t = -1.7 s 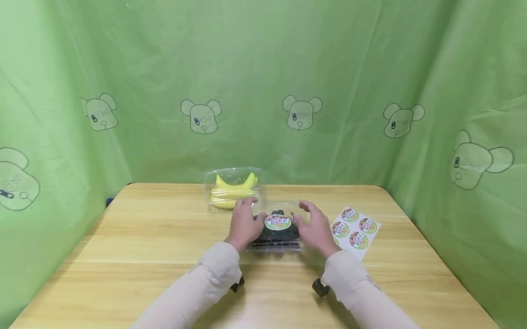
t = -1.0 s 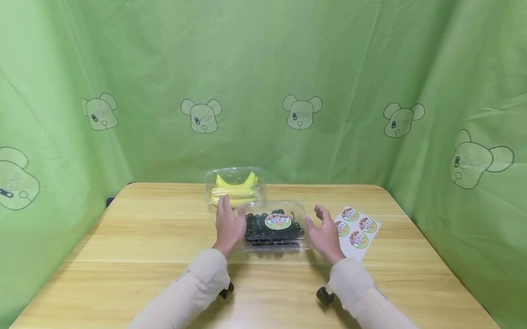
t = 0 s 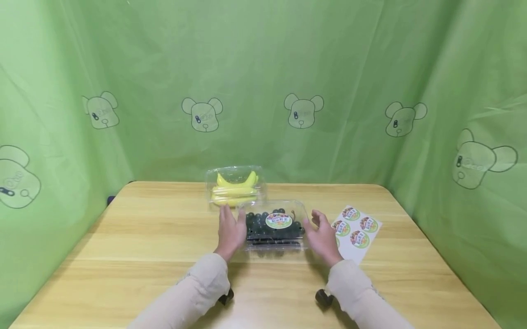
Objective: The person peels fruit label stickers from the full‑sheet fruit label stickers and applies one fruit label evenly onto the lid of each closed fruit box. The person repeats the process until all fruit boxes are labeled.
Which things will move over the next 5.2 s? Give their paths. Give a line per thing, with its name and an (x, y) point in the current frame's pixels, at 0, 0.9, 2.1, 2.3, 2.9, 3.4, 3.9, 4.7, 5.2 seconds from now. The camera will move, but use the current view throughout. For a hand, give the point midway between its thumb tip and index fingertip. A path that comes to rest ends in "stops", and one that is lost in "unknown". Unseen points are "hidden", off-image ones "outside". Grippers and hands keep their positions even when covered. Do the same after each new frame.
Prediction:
clear plastic box of dark grapes: (274, 228) (273, 227) (275, 228) (275, 228) (276, 226) (279, 224) (284, 223) (293, 220) (298, 217)

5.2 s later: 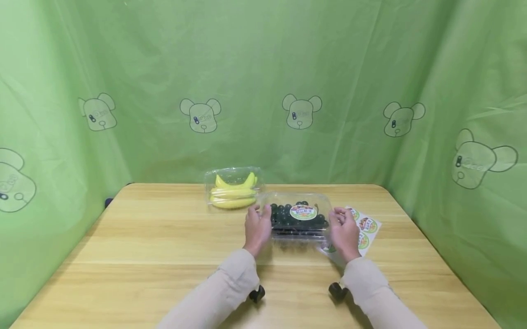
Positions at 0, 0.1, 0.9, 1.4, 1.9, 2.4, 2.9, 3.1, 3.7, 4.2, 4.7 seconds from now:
clear plastic box of dark grapes: (297, 218) (299, 218) (302, 212) (304, 208) (304, 206) (305, 201) stops
left hand: (276, 203) (277, 203) (282, 196) (284, 197) (287, 198) (289, 199) (293, 200) stops
right hand: (345, 208) (347, 207) (350, 202) (353, 199) (352, 198) (353, 194) (354, 191) (353, 191) (351, 190) (349, 191) (346, 191)

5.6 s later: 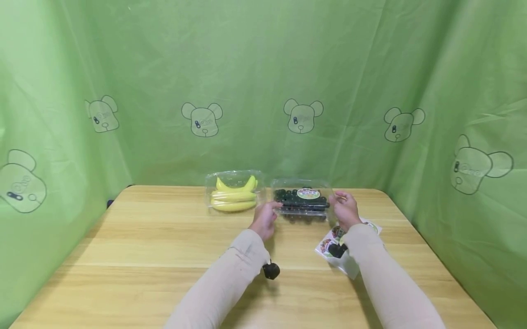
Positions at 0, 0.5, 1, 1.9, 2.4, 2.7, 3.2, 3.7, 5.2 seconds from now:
left hand: (293, 202) (289, 202) (290, 202) (292, 198) (293, 198) (291, 198) (288, 195) (285, 189) (219, 184)
right hand: (344, 194) (346, 195) (344, 199) (343, 198) (342, 197) (342, 197) (342, 196) (342, 187) (289, 187)

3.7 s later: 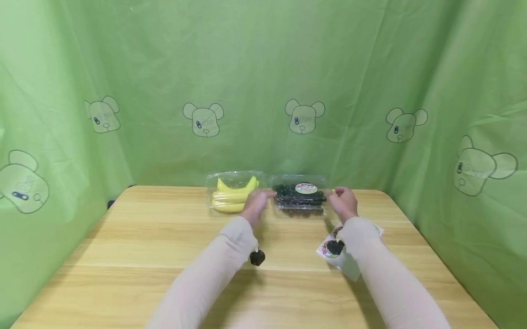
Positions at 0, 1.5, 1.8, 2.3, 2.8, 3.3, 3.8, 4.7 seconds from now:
left hand: (287, 190) (220, 185) (220, 190) (224, 194) (227, 192) (220, 190) stops
right hand: (343, 188) (291, 188) (284, 189) (275, 192) (270, 195) (267, 198) (268, 197) (271, 201)

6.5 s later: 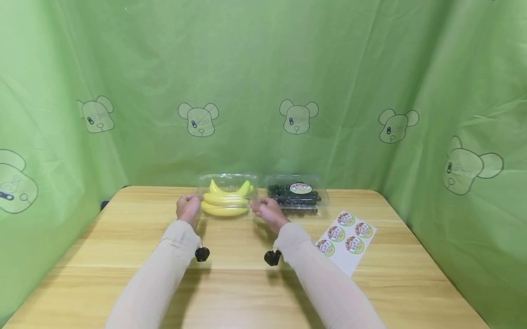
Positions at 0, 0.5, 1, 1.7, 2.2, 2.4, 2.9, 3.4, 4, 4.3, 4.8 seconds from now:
clear plastic box of bananas: (227, 196) (228, 196) (229, 197) (231, 200) (231, 201) (232, 202) (234, 205) (233, 209) (236, 214) (237, 216) (240, 220)
left hand: (214, 196) (216, 196) (216, 199) (216, 201) (216, 202) (216, 203) (218, 206) (215, 209) (216, 215) (217, 218) (220, 222)
right hand: (267, 201) (271, 201) (273, 202) (276, 202) (278, 201) (280, 201) (283, 202) (282, 205) (285, 206) (287, 208) (289, 212)

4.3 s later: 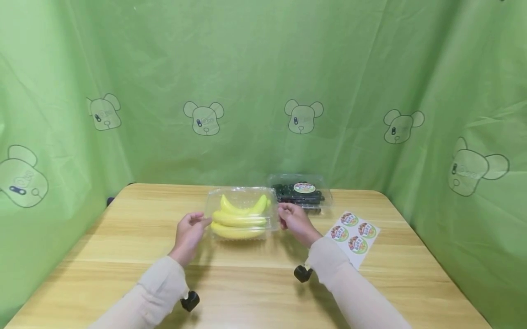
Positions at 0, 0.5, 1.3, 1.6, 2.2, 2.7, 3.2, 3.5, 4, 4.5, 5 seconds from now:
clear plastic box of bananas: (241, 214) (244, 218) (250, 224) (252, 226) (257, 230) (257, 232) stops
left hand: (221, 216) (224, 220) (230, 225) (233, 226) (238, 230) stops
right hand: (291, 207) (293, 211) (300, 216) (304, 219) (308, 222) (307, 225) (308, 227) (308, 229) (309, 230) (310, 230) (323, 229)

